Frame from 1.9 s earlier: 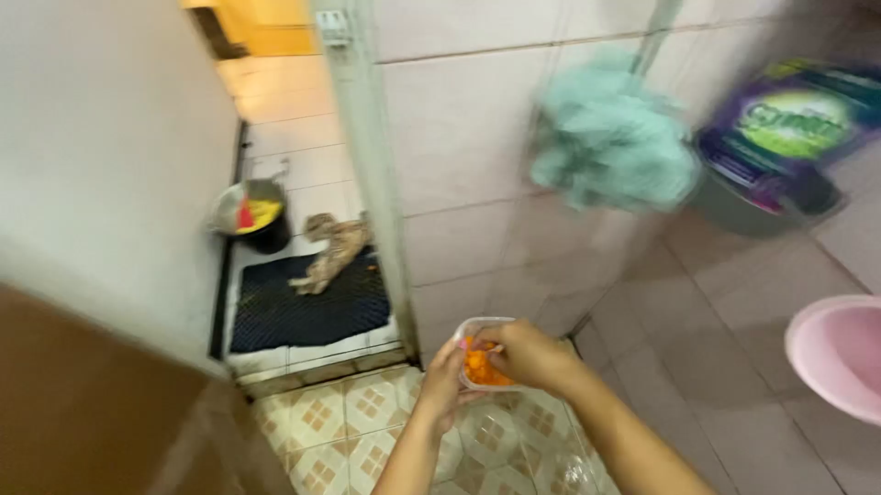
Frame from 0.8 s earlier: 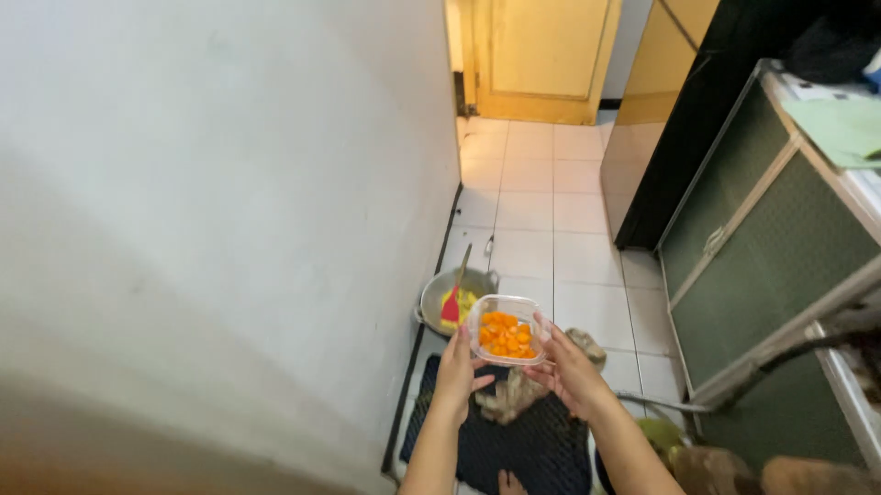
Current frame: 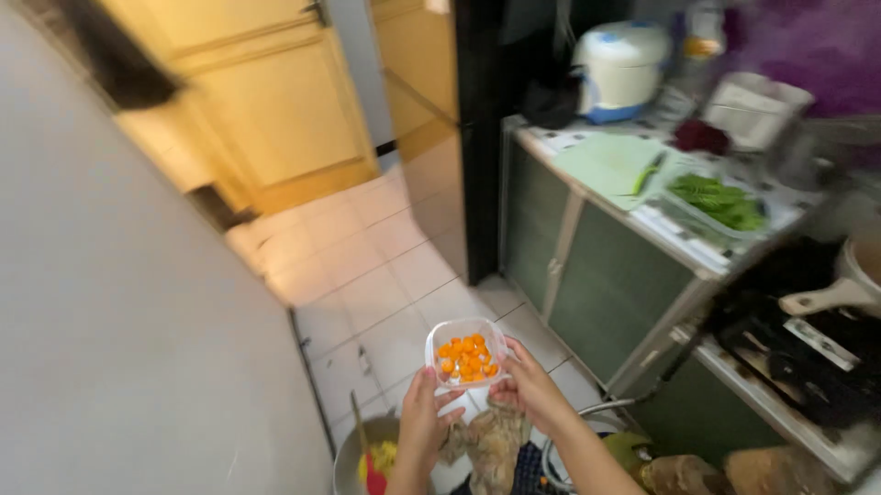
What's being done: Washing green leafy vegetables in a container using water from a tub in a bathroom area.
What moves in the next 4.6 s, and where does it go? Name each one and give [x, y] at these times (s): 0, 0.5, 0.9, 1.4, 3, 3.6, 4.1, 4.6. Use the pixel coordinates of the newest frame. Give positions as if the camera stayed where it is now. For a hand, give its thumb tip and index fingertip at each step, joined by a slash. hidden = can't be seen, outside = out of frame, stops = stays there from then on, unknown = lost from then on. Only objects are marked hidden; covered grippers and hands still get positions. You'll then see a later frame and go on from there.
small clear container of chopped carrots: [467, 355] [539, 296] [563, 243] [574, 213] hidden hidden hidden hidden
beige saucepan with cream handle: [867, 268] [867, 268] [867, 268] [867, 268] hidden outside outside outside
left hand: [427, 371]/[442, 365] [513, 307]/[512, 296] [540, 250]/[536, 246] [559, 214]/[550, 216] unknown
right hand: [502, 358]/[495, 343] [570, 311]/[565, 303] [593, 262]/[604, 252] [602, 252]/[596, 249] unknown

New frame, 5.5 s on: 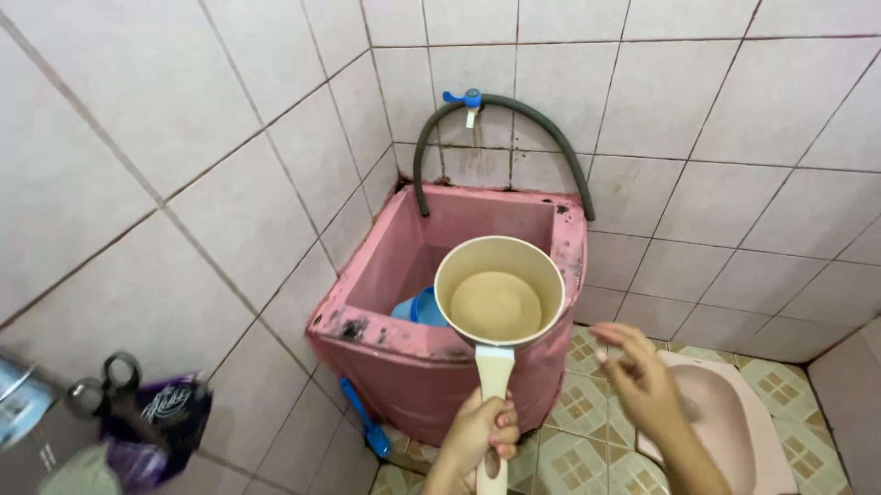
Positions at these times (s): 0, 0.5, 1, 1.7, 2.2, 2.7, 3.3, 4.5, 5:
beige saucepan with cream handle: [498, 292] [474, 209] [474, 188] [469, 167] stops
blue tap handle: [464, 98] [464, 98] [465, 97] [460, 113] stops
left hand: [508, 405]/[506, 397] [480, 282]/[479, 279] [476, 248]/[476, 246] [478, 226]/[477, 224] stops
right hand: [596, 356]/[590, 331] [520, 157]/[516, 148] [478, 120]/[482, 111] [480, 124]/[477, 119] stops

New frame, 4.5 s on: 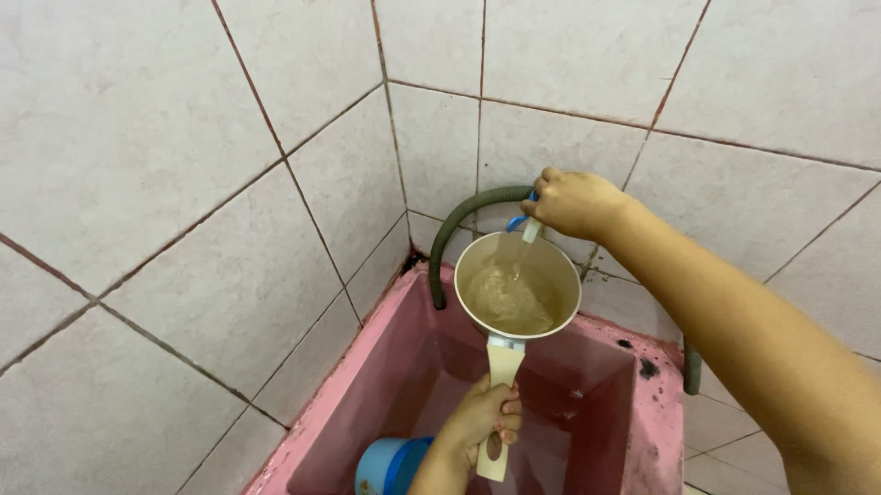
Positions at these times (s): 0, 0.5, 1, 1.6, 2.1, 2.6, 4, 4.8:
right hand: [541, 218]/[532, 211] [543, 217]/[532, 211] [541, 218]/[533, 211] [543, 203]/[545, 196] stops

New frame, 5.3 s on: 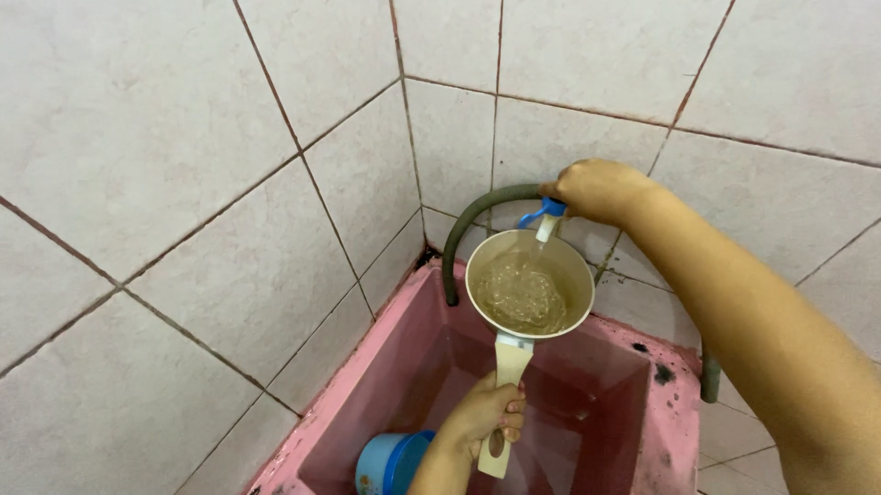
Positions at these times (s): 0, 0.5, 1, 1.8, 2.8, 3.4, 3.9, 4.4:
beige saucepan with cream handle: [530, 285] [529, 287] [530, 285] [531, 292] [432, 363] outside outside hidden
blue tap handle: [542, 210] [537, 211] [532, 195] [537, 180] [576, 172] hidden hidden hidden
left hand: [520, 395]/[521, 387] [518, 399]/[519, 390] [520, 398]/[521, 388] [525, 399]/[522, 389] outside outside unknown
right hand: [561, 215]/[556, 200] [560, 213]/[563, 206] [554, 226]/[572, 204] [545, 212]/[559, 199] [522, 285]/[523, 291] outside outside unknown

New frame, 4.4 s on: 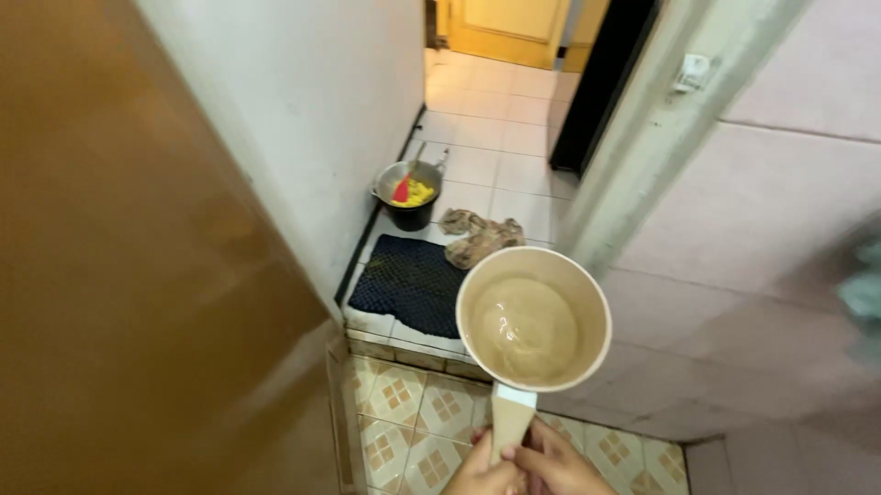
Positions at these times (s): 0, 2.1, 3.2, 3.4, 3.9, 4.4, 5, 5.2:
beige saucepan with cream handle: [534, 319] outside [750, 96] [750, 104] [747, 112] [747, 115] [763, 109] [763, 109]
right hand: [505, 451]/[487, 425] [552, 137]/[563, 141] [685, 205]/[681, 206] [685, 212]/[680, 212] [687, 214]/[681, 215] [686, 219]/[680, 221] [671, 261]/[662, 263] [641, 267]/[644, 278]

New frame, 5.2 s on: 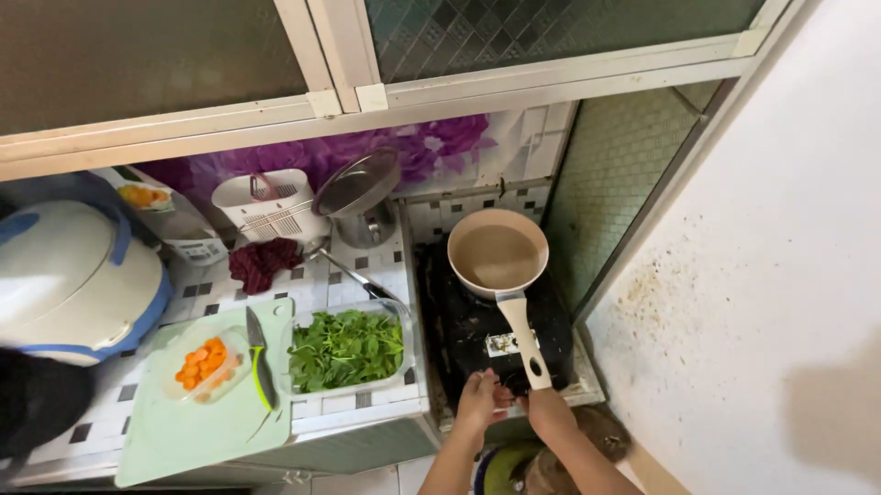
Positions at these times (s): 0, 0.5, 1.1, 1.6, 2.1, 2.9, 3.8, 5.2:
clear container of leafy greens: [347, 349] [347, 349] [347, 349] [347, 349] [347, 349] [347, 349] [347, 349] [326, 463]
black stove knob: [534, 395] [530, 392] [540, 390] [541, 379] [547, 374] [562, 364] [562, 364] hidden
left hand: [490, 372]/[498, 382] [482, 402]/[490, 414] [480, 404]/[489, 416] [467, 403]/[476, 411] [479, 409]/[486, 420] [480, 415]/[489, 423] [259, 463]/[270, 458] [365, 420]/[374, 383]
right hand: [520, 403]/[532, 403] [533, 405]/[533, 405] [555, 400]/[564, 395] [547, 392]/[560, 399] [556, 394]/[562, 391] [569, 394]/[589, 376] [397, 378]/[403, 358] [504, 472]/[518, 458]

